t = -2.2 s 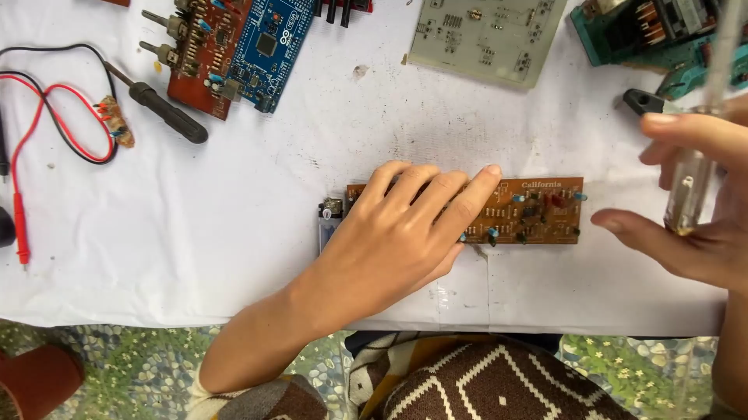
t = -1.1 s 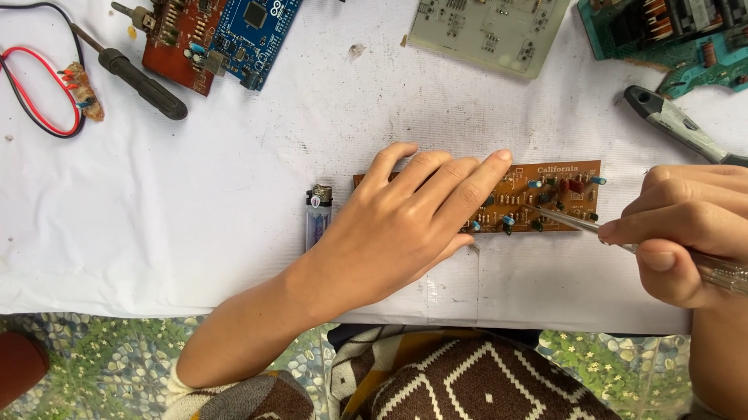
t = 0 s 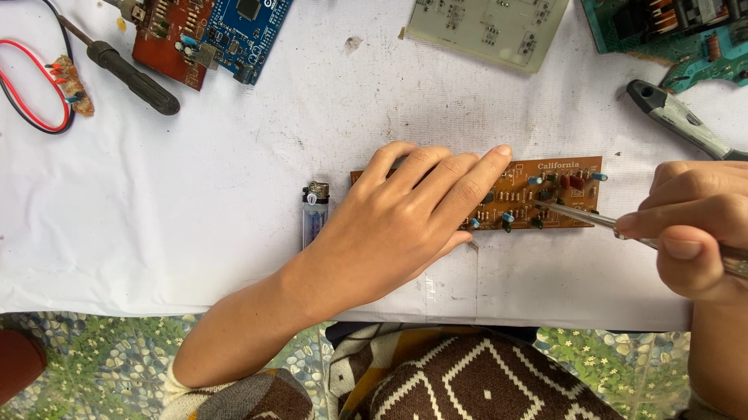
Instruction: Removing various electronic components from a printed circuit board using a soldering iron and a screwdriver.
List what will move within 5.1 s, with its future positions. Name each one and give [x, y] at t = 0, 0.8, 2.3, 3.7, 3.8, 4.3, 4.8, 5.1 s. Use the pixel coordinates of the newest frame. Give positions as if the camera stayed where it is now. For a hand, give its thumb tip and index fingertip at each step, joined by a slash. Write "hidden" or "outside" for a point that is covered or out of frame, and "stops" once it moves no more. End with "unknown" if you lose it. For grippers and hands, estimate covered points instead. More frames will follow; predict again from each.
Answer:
long brown California circuit board: [477, 197] [476, 197] [478, 196] [469, 201] [473, 203] [460, 199] [460, 190] [460, 188]
clear-handled tester screwdriver: [649, 237] [644, 245] [662, 250] [648, 155] [634, 121] [596, 134] [560, 158] [553, 167]
left hand: [465, 237]/[500, 152] [466, 238]/[497, 153] [466, 237]/[500, 152] [411, 258]/[434, 146] [410, 248]/[436, 155] [401, 176]/[441, 144] [406, 182]/[446, 137] [402, 179]/[445, 134]
right hand: [680, 220]/[630, 220] [655, 228]/[614, 230] [679, 230]/[633, 233] [627, 230]/[587, 214] [624, 225]/[588, 199] [531, 266]/[557, 173] [516, 271]/[544, 186] [515, 281]/[541, 197]

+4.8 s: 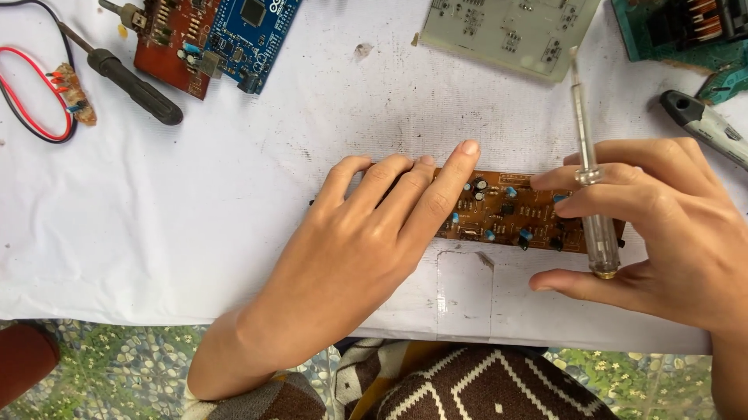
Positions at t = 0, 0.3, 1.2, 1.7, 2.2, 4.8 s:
clear-handled tester screwdriver: [589, 169] [581, 180] [573, 146] [563, 136] [573, 129] hidden
left hand: [421, 195]/[467, 150] [418, 192]/[466, 146] [430, 192]/[469, 146] [434, 194]/[468, 146] [435, 193]/[466, 146] [418, 177]/[475, 143]
right hand: [538, 288]/[571, 200] [537, 300]/[568, 212] [520, 287]/[555, 181] [512, 287]/[544, 171] [517, 288]/[553, 167] unknown

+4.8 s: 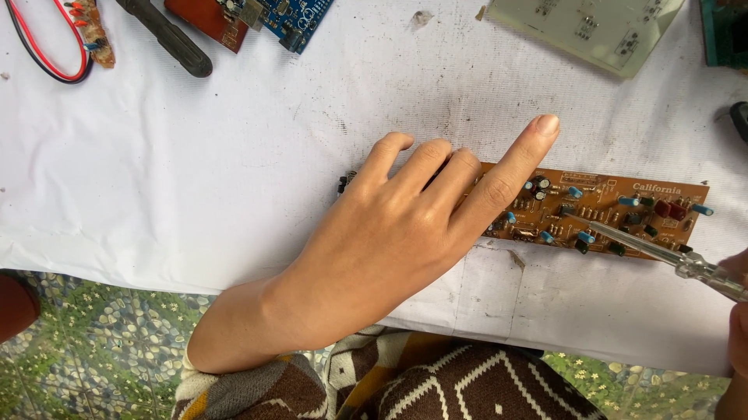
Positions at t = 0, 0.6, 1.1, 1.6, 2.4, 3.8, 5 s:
long brown California circuit board: [538, 207] [539, 209] [540, 209] [539, 219] [538, 227] [527, 212] [556, 216]
clear-handled tester screwdriver: hidden hidden hidden [638, 248] [536, 299] [540, 296] [535, 287]
left hand: [465, 162]/[543, 129] [444, 192]/[539, 131] [489, 274]/[534, 134] [495, 225]/[394, 187] [438, 278]/[397, 221] [378, 180]/[378, 218] [405, 260]/[390, 219]

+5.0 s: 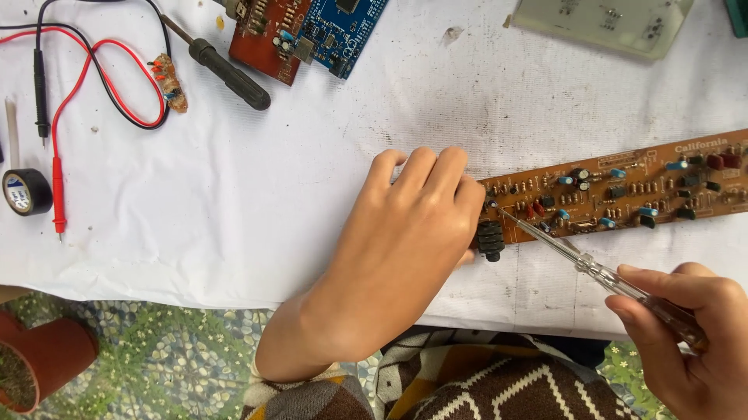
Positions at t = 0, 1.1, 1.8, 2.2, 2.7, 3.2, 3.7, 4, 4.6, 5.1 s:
long brown California circuit board: [617, 190] [626, 207] [627, 203] [625, 203] [614, 209] [624, 207] [624, 209] [628, 209] [629, 209] [639, 208]
clear-handled tester screwdriver: [598, 272] [608, 239] [607, 225] [608, 228] [605, 235] [588, 227] [589, 226] [591, 227] [604, 231] [593, 226]
left hand: [465, 253]/[451, 212] [433, 220]/[467, 241] [434, 222]/[465, 242] [440, 223]/[469, 237] [455, 240]/[471, 219] [461, 230]/[473, 221] [446, 222]/[474, 224] [444, 220]/[475, 225] [444, 220]/[476, 225] [456, 220]/[485, 220]
right hand: [616, 310]/[632, 268] [621, 275]/[630, 224] [633, 248]/[637, 213] [634, 240]/[645, 229] [621, 267]/[650, 251] [596, 247]/[628, 230] [600, 244]/[608, 222] [603, 243]/[607, 229] [596, 236]/[630, 262] [625, 231]/[621, 216]

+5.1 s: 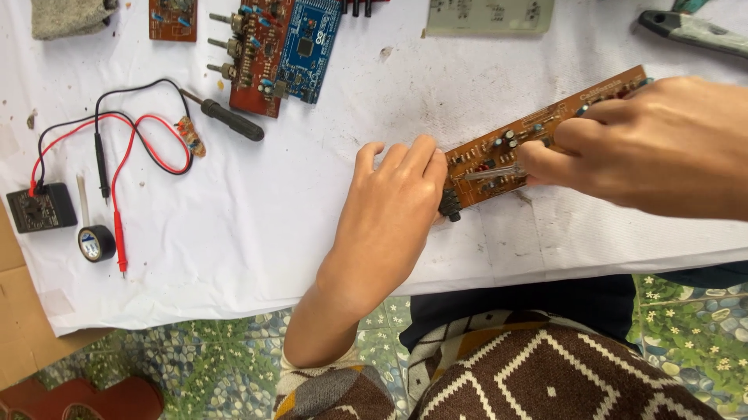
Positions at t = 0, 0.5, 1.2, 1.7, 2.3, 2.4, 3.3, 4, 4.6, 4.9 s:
clear-handled tester screwdriver: [532, 168] [530, 165] [535, 166] [538, 170] [549, 171] [537, 176] [516, 197] [570, 167] [525, 187] [523, 190]
right hand: [558, 166]/[551, 153] [532, 166]/[558, 176] [539, 180]/[545, 151] [546, 183]/[553, 164] [552, 199]/[565, 161] [528, 194]/[557, 167] [500, 202]/[557, 189] [573, 202]/[571, 148] [516, 206]/[555, 179] [511, 206]/[562, 181]

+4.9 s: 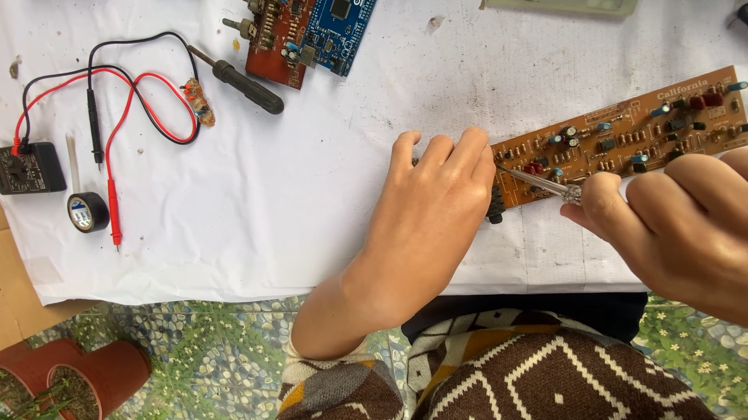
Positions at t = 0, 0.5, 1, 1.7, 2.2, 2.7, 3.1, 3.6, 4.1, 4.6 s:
clear-handled tester screwdriver: [580, 197] [590, 197] [601, 185] [604, 179] [603, 188] [606, 176] [605, 174] [602, 177] [601, 183] [606, 188]
right hand: [563, 214]/[627, 191] [581, 215]/[613, 184] [591, 209]/[636, 183] [587, 204]/[631, 189] [584, 202]/[608, 196] [595, 192]/[620, 184] [589, 188]/[615, 185] [592, 191]/[619, 190] [587, 198]/[623, 192] [594, 209]/[629, 188]

